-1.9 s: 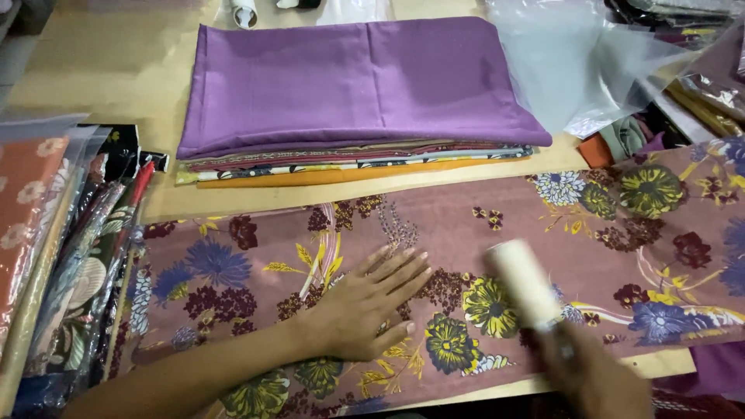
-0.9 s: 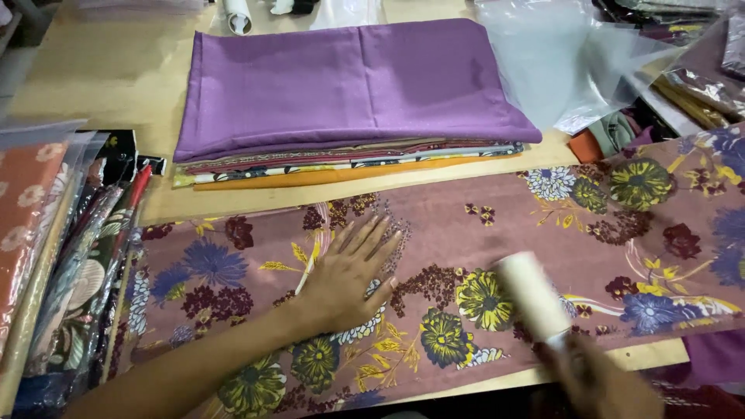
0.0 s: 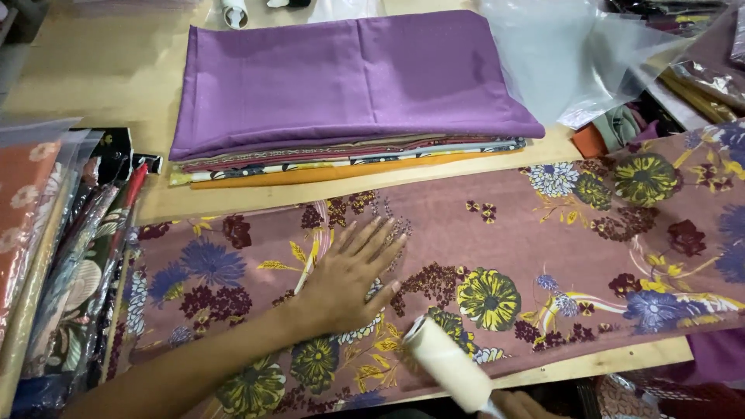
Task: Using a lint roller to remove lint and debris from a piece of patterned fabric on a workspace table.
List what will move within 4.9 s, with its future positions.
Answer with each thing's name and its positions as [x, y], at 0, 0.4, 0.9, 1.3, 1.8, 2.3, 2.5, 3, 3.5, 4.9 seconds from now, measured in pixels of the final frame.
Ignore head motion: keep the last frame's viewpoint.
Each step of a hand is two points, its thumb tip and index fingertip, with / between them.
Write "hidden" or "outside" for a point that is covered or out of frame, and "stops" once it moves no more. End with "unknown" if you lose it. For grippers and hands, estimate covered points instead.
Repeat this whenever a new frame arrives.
lint roller with cream roll and white handle: [453, 368] [613, 272] [553, 249] [491, 228] [469, 221] [294, 234] [255, 248] [190, 262] [360, 268] [300, 244]
left hand: [401, 289]/[407, 242] [407, 342]/[434, 285] [392, 289]/[400, 238] [281, 263]/[276, 214] [221, 270]/[209, 231] [227, 309]/[214, 261] [197, 306]/[191, 275] [209, 314]/[185, 309] [359, 323]/[335, 318] [311, 300]/[277, 297]
right hand: [519, 384]/[530, 391] [614, 319]/[631, 325] [563, 305]/[575, 297] [503, 284]/[513, 283] [457, 274]/[475, 273] [296, 299]/[316, 302] [254, 316]/[279, 314] [467, 231]/[461, 197] [490, 207]/[475, 165] [493, 207]/[481, 167]

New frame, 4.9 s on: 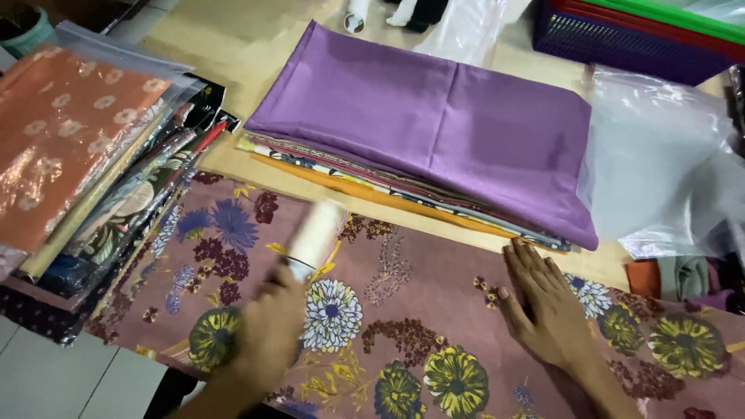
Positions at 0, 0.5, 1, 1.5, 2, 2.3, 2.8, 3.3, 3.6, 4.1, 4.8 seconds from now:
lint roller with cream roll and white handle: [313, 241] [204, 198] [402, 283] [203, 200] [377, 302] [319, 267] [197, 212] [315, 295] [189, 237] [340, 349] [133, 280]
left hand: [300, 294]/[273, 278] [208, 242]/[184, 242] [378, 331]/[358, 308] [210, 247]/[176, 242] [345, 352]/[328, 337] [307, 318]/[274, 308] [197, 257]/[181, 267] [297, 343]/[267, 334] [184, 282]/[158, 283] [310, 398]/[283, 383] [130, 331]/[100, 351]
right hand: [501, 291]/[507, 247] [501, 292]/[508, 249] [500, 294]/[505, 251] [503, 295]/[505, 253] [505, 294]/[511, 249] [505, 293]/[511, 249] [507, 295]/[513, 252] [467, 334]/[460, 278] [466, 335]/[458, 280] [467, 332]/[459, 278] [473, 331]/[462, 278]

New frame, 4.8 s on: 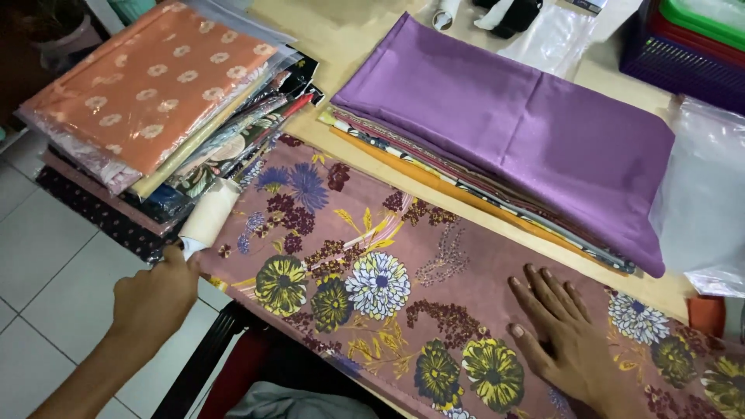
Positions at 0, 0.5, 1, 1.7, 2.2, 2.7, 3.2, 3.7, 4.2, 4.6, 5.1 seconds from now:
lint roller with cream roll and white handle: [208, 218] [390, 346] [289, 273] [384, 364] [202, 239] [382, 303] [257, 200] [425, 277] [348, 197] [283, 159] [444, 260]
left hand: [200, 261]/[172, 272] [359, 390]/[338, 370] [269, 324]/[248, 314] [346, 401]/[325, 394] [192, 290]/[173, 304] [347, 339]/[330, 329] [248, 239]/[221, 246] [388, 312]/[366, 293] [336, 233]/[308, 223] [276, 193]/[249, 195] [413, 297]/[397, 281]
right hand: [515, 327]/[512, 275] [514, 324]/[512, 273] [516, 324]/[515, 272] [515, 323]/[512, 272] [514, 324]/[513, 272] [513, 322]/[513, 271] [514, 322]/[513, 271] [536, 307]/[543, 260] stops

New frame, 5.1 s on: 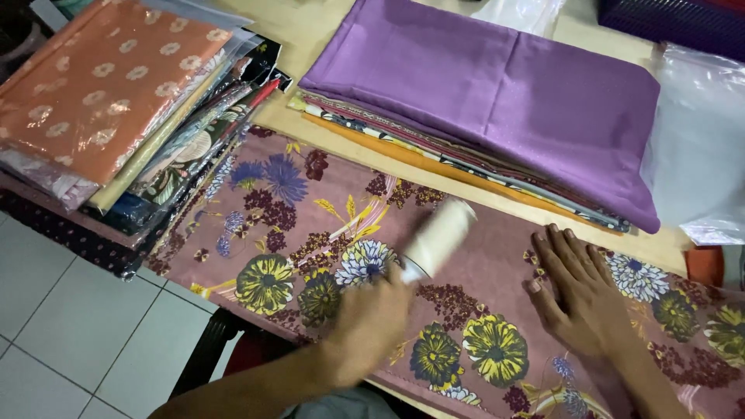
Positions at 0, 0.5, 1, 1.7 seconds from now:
lint roller with cream roll and white handle: [435, 243] [351, 187] [255, 149] [408, 222]
left hand: [407, 286]/[389, 271] [344, 228]/[315, 213] [257, 185]/[236, 197] [388, 261]/[358, 246]

